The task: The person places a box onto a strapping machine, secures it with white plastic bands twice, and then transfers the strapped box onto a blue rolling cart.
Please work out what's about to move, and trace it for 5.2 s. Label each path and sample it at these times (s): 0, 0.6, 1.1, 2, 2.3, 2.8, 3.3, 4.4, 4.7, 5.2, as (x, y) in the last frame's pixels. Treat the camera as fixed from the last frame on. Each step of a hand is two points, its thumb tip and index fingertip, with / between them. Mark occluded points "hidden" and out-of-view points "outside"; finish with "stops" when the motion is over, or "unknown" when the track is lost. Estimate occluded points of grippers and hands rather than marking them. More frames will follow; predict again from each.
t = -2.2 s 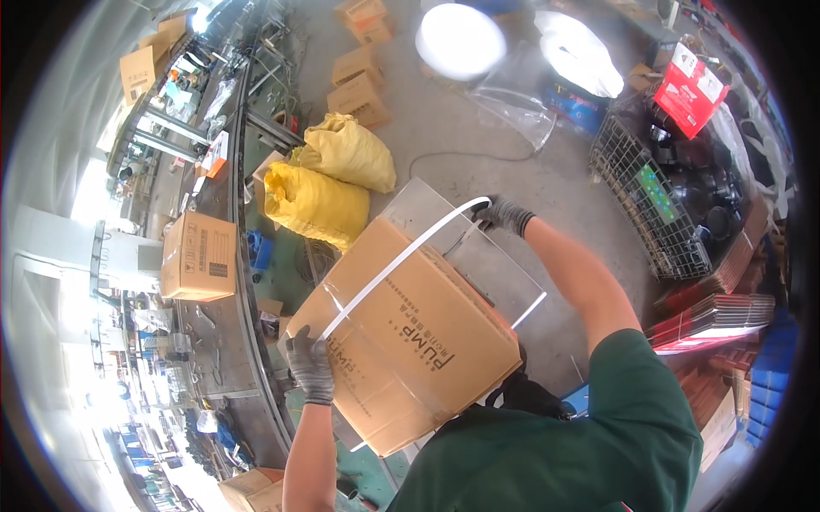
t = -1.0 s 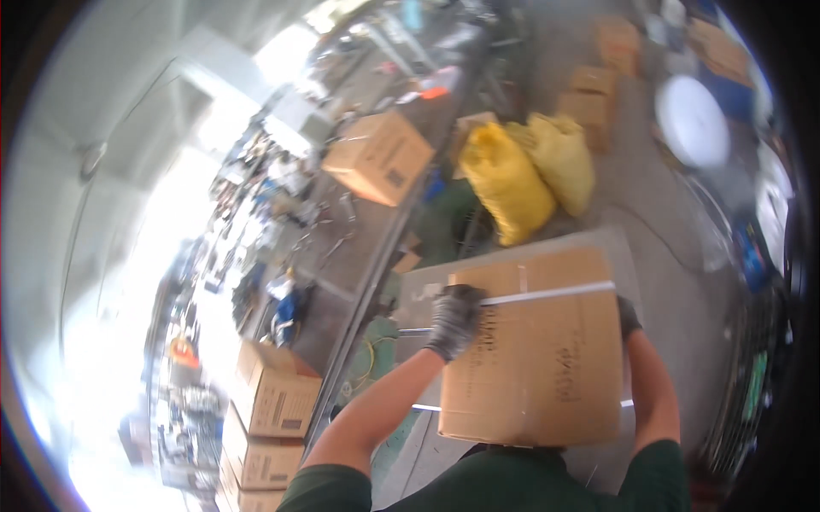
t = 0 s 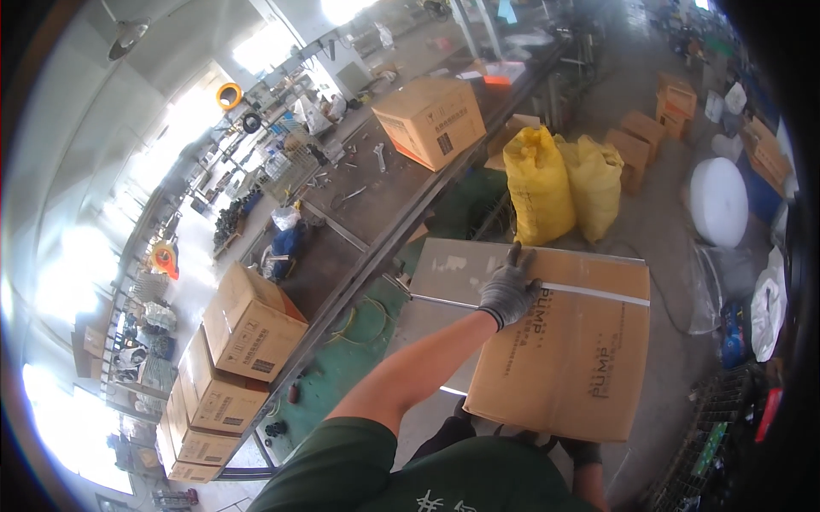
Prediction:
brown cardboard pump box: (564, 346) (569, 357) (535, 292) (599, 298) (588, 287) (591, 284) (574, 263) (567, 275) stops
white plastic band: (583, 292) (578, 221) stops
white plastic band: hidden hidden hidden (466, 310) (457, 326) (356, 262) hidden (592, 305) (592, 304) (561, 314)
left hand: (532, 282)/(526, 251) (520, 270)/(512, 237) (488, 245)/(499, 250) (425, 295)/(425, 298) (416, 304)/(418, 304) (390, 272)/(386, 262) (535, 287)/(561, 268) (534, 301)/(536, 289) (531, 295)/(527, 291) (448, 303)/(447, 308)
right hand: (557, 429)/(565, 410) (577, 415)/(585, 402) (595, 373)/(587, 364) (650, 334)/(657, 325) (640, 317)/(643, 306) (643, 315)/(648, 306) (594, 305)/(595, 285) (626, 330)/(624, 328) (630, 316)/(628, 317) (639, 310)/(639, 308)

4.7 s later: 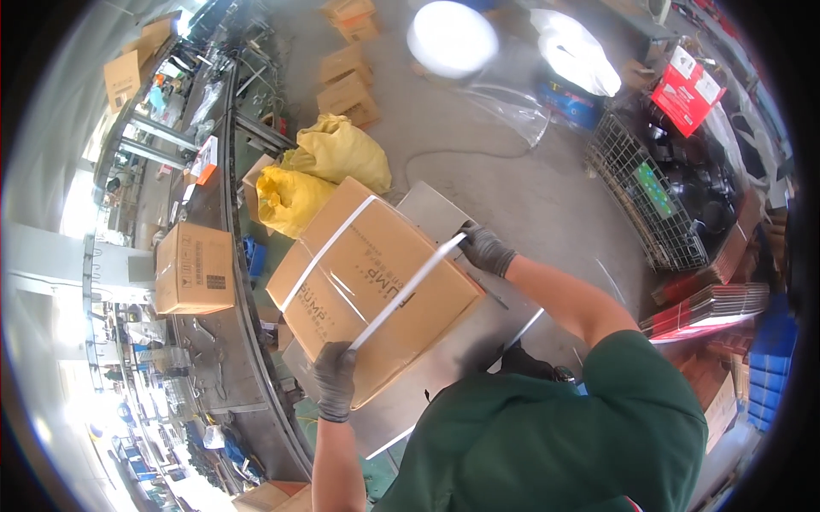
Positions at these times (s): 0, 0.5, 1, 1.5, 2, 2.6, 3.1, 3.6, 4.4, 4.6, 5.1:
brown cardboard pump box: (372, 289) (372, 289) (372, 289) (372, 289) (372, 289) (368, 283) (367, 285) (369, 282) (388, 278) (396, 270) (399, 272)
white plastic band: (407, 289) (403, 314) (368, 278) (425, 264) (423, 290) (432, 295) (427, 286) (417, 287) (429, 289) stops
left hand: (353, 354)/(349, 351) (334, 394)/(339, 397) (289, 384)/(299, 387) (361, 342)/(356, 328) (382, 347)/(378, 332) (383, 346)/(380, 330) (385, 343)/(381, 328) (385, 337)/(381, 323) (331, 259)/(320, 246) (338, 245)/(331, 233) (337, 254)/(336, 247)
right hand: (458, 237)/(460, 237) (451, 242)/(450, 239) (450, 234)/(457, 236) (489, 208)/(487, 198) (473, 241)/(471, 237) (461, 249)/(460, 250) (467, 259)/(463, 256) (453, 268)/(448, 252) (416, 330)/(411, 323) (410, 321)/(406, 319) (405, 357)/(429, 341)

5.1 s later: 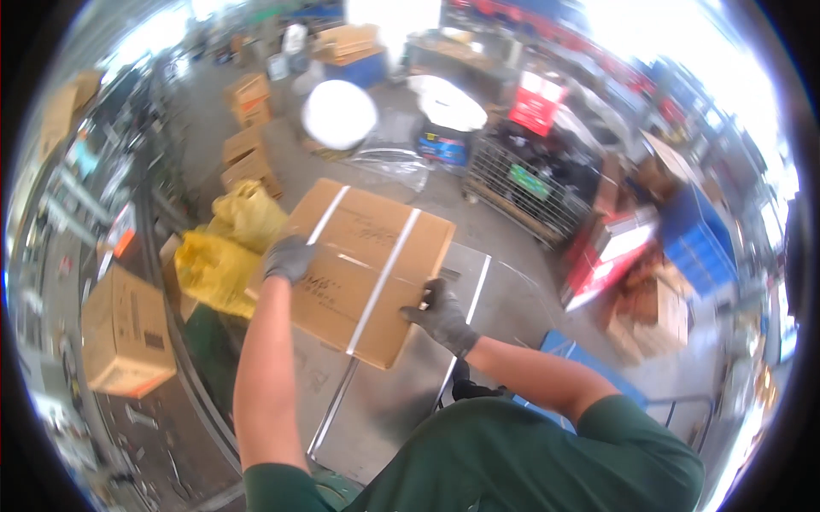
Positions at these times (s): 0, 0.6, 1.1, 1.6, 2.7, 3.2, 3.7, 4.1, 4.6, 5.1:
brown cardboard pump box: (361, 269) (361, 317) (345, 322) (373, 309) (394, 280) (417, 270) (398, 273) (409, 261) (406, 260) (394, 301)
left hand: (315, 244)/(307, 247) (320, 360)/(317, 350) (323, 347)/(325, 339) (338, 334)/(343, 332) (378, 314)/(373, 316) (405, 278)/(399, 271) (383, 290)/(376, 285) (383, 286)/(376, 279) (376, 286)/(368, 279) (327, 353)/(329, 355)
right hand: (408, 307)/(422, 286) (408, 315)/(425, 287) (387, 288)/(386, 274) (400, 289)/(404, 262) (436, 229)/(436, 215) (439, 250)/(448, 249) (420, 247)/(426, 240) (428, 234)/(431, 225) (427, 221)/(429, 213) (399, 315)/(394, 310)

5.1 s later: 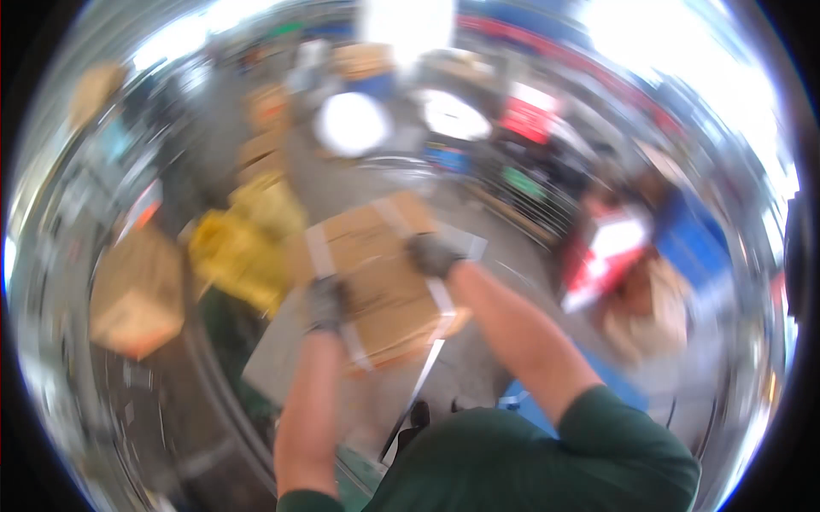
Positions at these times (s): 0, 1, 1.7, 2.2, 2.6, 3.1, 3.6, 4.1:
brown cardboard pump box: (378, 279) (487, 361) (605, 363) (608, 367) (604, 357) stops
blue rolling platform cart: (602, 390) (602, 390) (602, 390) (653, 392) (635, 379) (603, 379) (581, 373) (585, 370)
left hand: (311, 300)/(313, 303) (531, 345)/(530, 349) (631, 350)/(630, 352) (629, 377)/(627, 377) (591, 401)/(584, 398) (514, 423)/(504, 422) (483, 476)/(478, 479) outside
right hand: (376, 266)/(372, 266) (584, 358)/(574, 360) (656, 361)/(652, 363) (703, 410)/(711, 407) (697, 415)/(698, 418) (690, 414)/(691, 418) (684, 411)/(684, 410) (681, 401)/(684, 396)

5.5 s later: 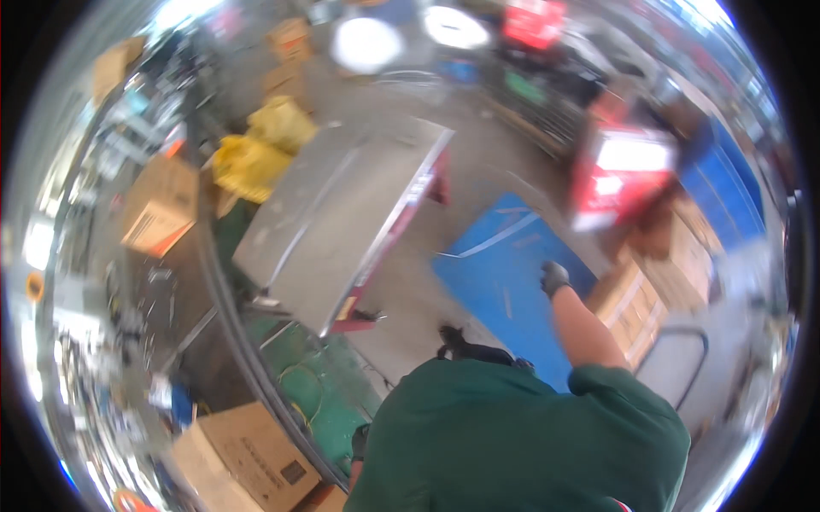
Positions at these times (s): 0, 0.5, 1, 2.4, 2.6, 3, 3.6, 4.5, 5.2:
brown cardboard pump box: (243, 461) (243, 461) (258, 449) (278, 414) (277, 385) (310, 252) (384, 143) (410, 139) (322, 138)
white plastic band: hidden (328, 223) (328, 223) (328, 223) (328, 223) (328, 223) (328, 223) (354, 253) (330, 118)
left hand: (372, 414)/(374, 411) (298, 461)/(283, 458) (225, 494)/(229, 499) (208, 448)/(222, 435) (204, 418)/(219, 408) (223, 252)/(237, 253) (296, 139)/(293, 148) (310, 281)/(314, 283) (283, 164)/(280, 141)
right hand: (557, 261)/(562, 257) (433, 256)/(433, 257) (233, 393)/(226, 379) (328, 351)/(331, 362) (325, 315)/(334, 326) (392, 204)/(392, 218) (460, 124)/(439, 139) (470, 80)/(472, 80) (322, 126)/(310, 123)

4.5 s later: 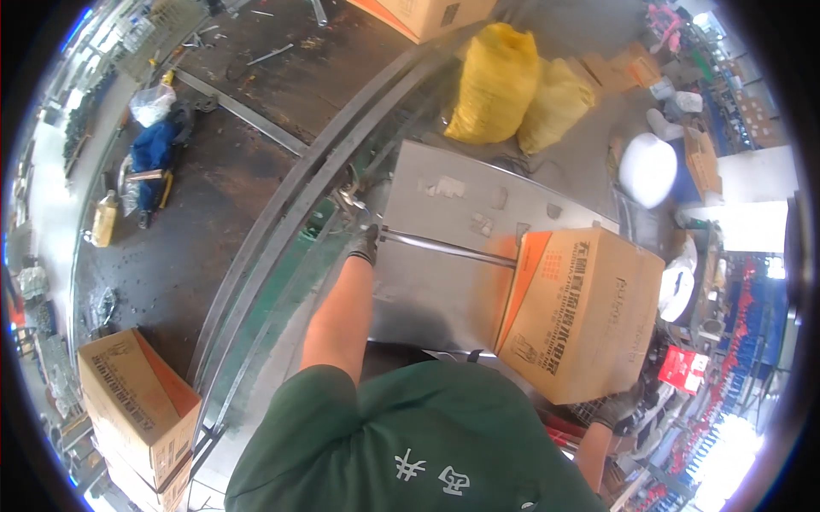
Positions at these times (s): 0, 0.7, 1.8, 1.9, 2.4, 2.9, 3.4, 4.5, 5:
brown cardboard pump box: (579, 314) (599, 325) (610, 337) (610, 337) (610, 337) (612, 336) (621, 333) (605, 322) (585, 307)
white plastic band: (436, 246) (609, 266) (554, 245) (583, 242) (621, 247) (607, 245) (564, 239) (597, 260) (617, 267)
left hand: (390, 224)/(389, 226) (570, 267)/(604, 263) (471, 215)/(468, 218) (502, 210)/(498, 215) (620, 209)/(600, 216) (615, 277)/(618, 262) (618, 278)/(625, 269) (611, 273)/(616, 261) (617, 259)/(630, 236)
right hand: (633, 395)/(633, 389) (616, 356)/(624, 344) (640, 349)/(634, 346) (641, 350)/(635, 346) (642, 351)/(640, 344) (638, 318)/(639, 314) (601, 289)/(600, 284) (637, 355)/(632, 345) (627, 374)/(626, 359)

